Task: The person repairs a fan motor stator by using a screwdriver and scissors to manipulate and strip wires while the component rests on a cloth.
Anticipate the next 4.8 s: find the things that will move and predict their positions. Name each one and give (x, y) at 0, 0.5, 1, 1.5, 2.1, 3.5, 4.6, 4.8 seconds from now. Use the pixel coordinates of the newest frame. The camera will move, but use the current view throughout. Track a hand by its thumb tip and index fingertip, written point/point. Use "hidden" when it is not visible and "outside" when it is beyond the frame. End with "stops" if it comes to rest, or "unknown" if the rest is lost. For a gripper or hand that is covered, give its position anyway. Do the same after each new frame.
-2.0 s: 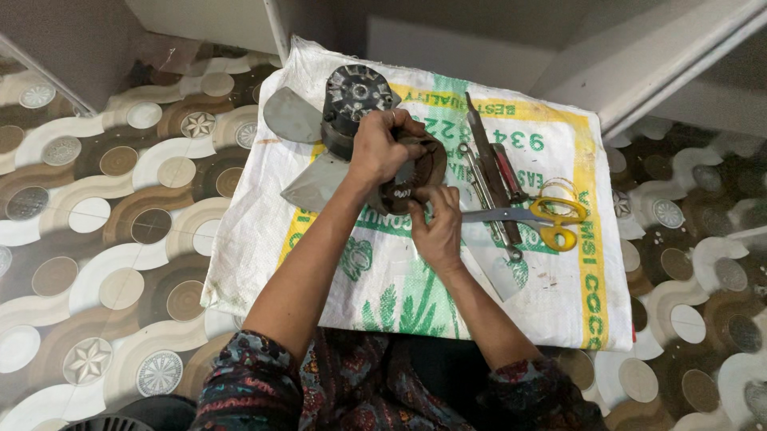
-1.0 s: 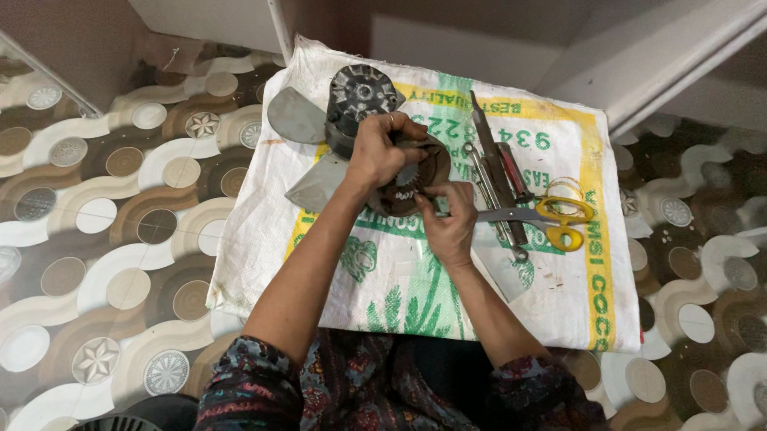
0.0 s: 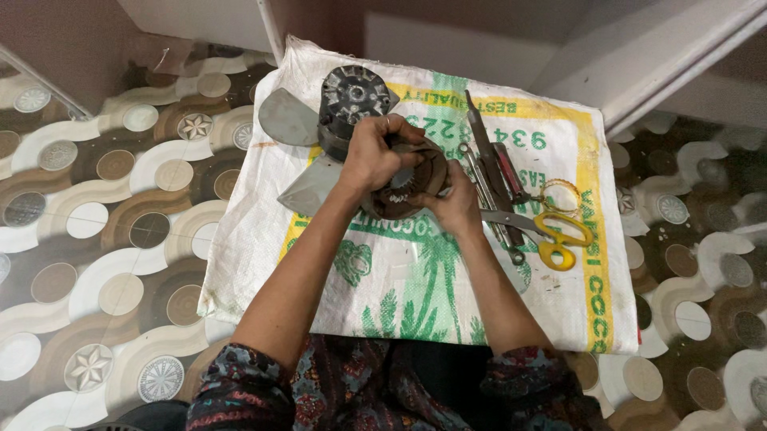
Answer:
round brown motor stator housing: (406, 178) (405, 175) (400, 170) (397, 171) (387, 163) stops
small translucent insulation piece: hidden hidden hidden hidden (430, 194) (434, 200) (435, 203) (444, 204)
left hand: (414, 159)/(418, 139) (404, 150)/(409, 137) (385, 143)/(393, 132) (395, 161)/(390, 129) (432, 194)/(431, 188) (438, 202)/(432, 203) (428, 216)/(419, 210) (441, 212)/(434, 206)
right hand: (410, 199)/(433, 169) (455, 165)/(456, 157) (448, 177)/(450, 170) (429, 222)/(445, 206) (437, 199)/(436, 190) (439, 206)/(441, 200) (439, 206)/(438, 206) (443, 194)/(442, 195)

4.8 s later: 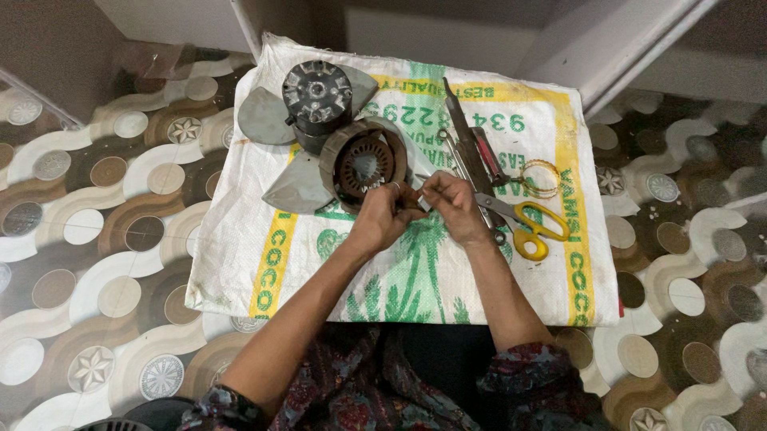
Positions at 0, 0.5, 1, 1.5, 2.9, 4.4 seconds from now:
yellow-handled scissors: (514, 214) (514, 214) (514, 214) (514, 214) (514, 214) (500, 196)
left hand: (420, 209)/(412, 203) (416, 185)/(418, 188) (413, 190)/(408, 189) (412, 196)/(408, 194) (404, 222)/(402, 193) (403, 245)/(402, 213)
right hand: (422, 190)/(422, 192) (428, 183)/(425, 184) (421, 200)/(423, 196) (419, 203)/(420, 201) (415, 210)/(413, 212) (429, 209)/(414, 202)

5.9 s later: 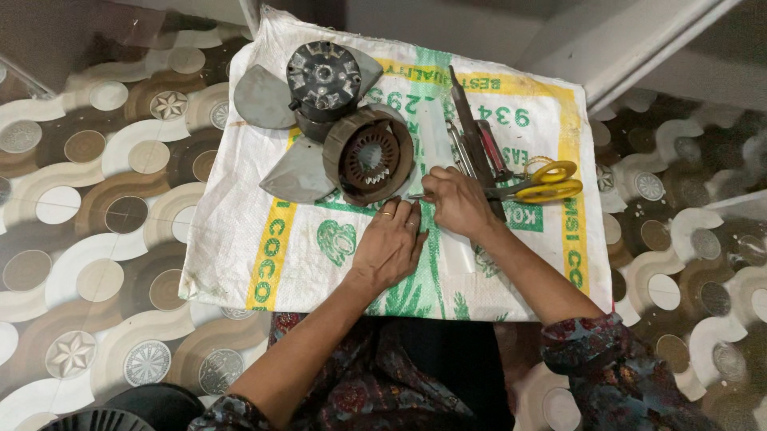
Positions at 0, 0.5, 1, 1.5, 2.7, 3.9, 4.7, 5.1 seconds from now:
yellow-handled scissors: (518, 189) (518, 194) (515, 201) (512, 206) (518, 197) (520, 195) (528, 195) (528, 195)
left hand: (424, 235)/(414, 205) (427, 237)/(410, 219) (425, 236)/(410, 217) (420, 234)/(410, 208) (414, 228)/(406, 177) (411, 232)/(399, 179) (398, 224)/(394, 177) (401, 215)/(400, 193)
right hand: (440, 193)/(431, 193) (439, 195)/(429, 192) (434, 198)/(429, 193) (433, 193)/(432, 191) (440, 197)/(439, 199) (444, 203)/(442, 206) (431, 180)/(437, 169) (413, 213)/(426, 201)

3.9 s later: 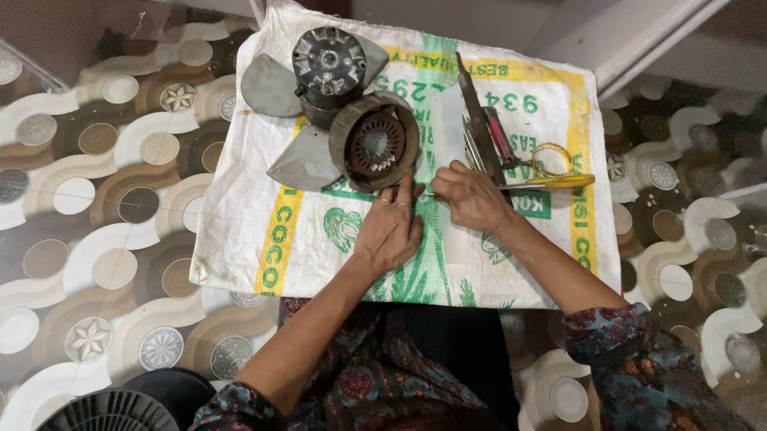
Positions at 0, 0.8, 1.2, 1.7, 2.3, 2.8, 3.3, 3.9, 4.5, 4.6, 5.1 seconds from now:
left hand: (417, 221)/(404, 168) (403, 213)/(399, 165) (407, 204)/(406, 181) (426, 184)/(427, 186) (432, 188)/(424, 193) (427, 189)/(422, 194) (422, 196)/(418, 191) (427, 180)/(426, 183) (426, 172)/(423, 171) (428, 172)/(427, 169) (425, 175)/(426, 176)
right hand: (450, 193)/(448, 195) (437, 170)/(443, 158) (419, 203)/(432, 191) (433, 188)/(431, 179) (431, 189)/(430, 182) (434, 192)/(430, 183) (435, 189)/(434, 185) (440, 177)/(435, 178) (440, 183)/(431, 180) (441, 182)/(432, 178) (434, 187)/(430, 183)

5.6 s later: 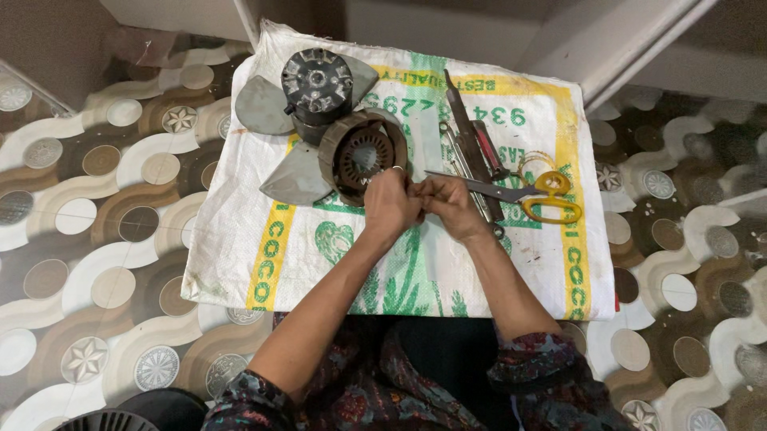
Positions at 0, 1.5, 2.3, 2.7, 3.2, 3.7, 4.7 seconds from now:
left hand: (415, 201)/(405, 196) (407, 231)/(407, 202) (411, 230)/(403, 208) (410, 229)/(410, 202) (412, 230)/(405, 205) (411, 232)/(403, 221) (412, 230)/(401, 210)
right hand: (418, 201)/(418, 199) (445, 186)/(447, 179) (424, 205)/(423, 200) (428, 201)/(428, 198) (427, 200)/(431, 206) (440, 200)/(432, 207) (429, 199)/(426, 203)

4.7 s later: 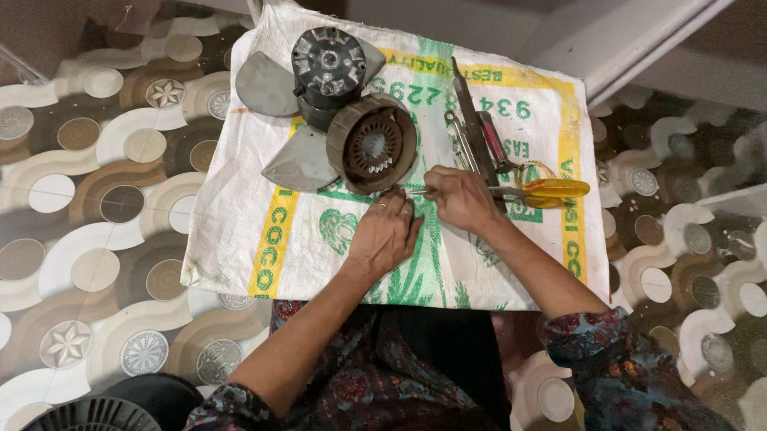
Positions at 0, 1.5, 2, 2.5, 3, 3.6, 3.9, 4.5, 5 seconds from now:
left hand: (420, 219)/(409, 199) (402, 223)/(402, 198) (404, 227)/(404, 200) (402, 223)/(399, 173) (409, 215)/(403, 180) (413, 217)/(403, 182) (413, 214)/(404, 180) (407, 216)/(411, 207) (408, 173)/(407, 157)
right hand: (436, 188)/(434, 192) (435, 191)/(443, 190) (433, 189)/(436, 183) (429, 188)/(431, 185) (432, 187)/(432, 188) (434, 187)/(434, 189) (431, 190)/(433, 190) (440, 161)/(443, 154) (423, 184)/(423, 176)

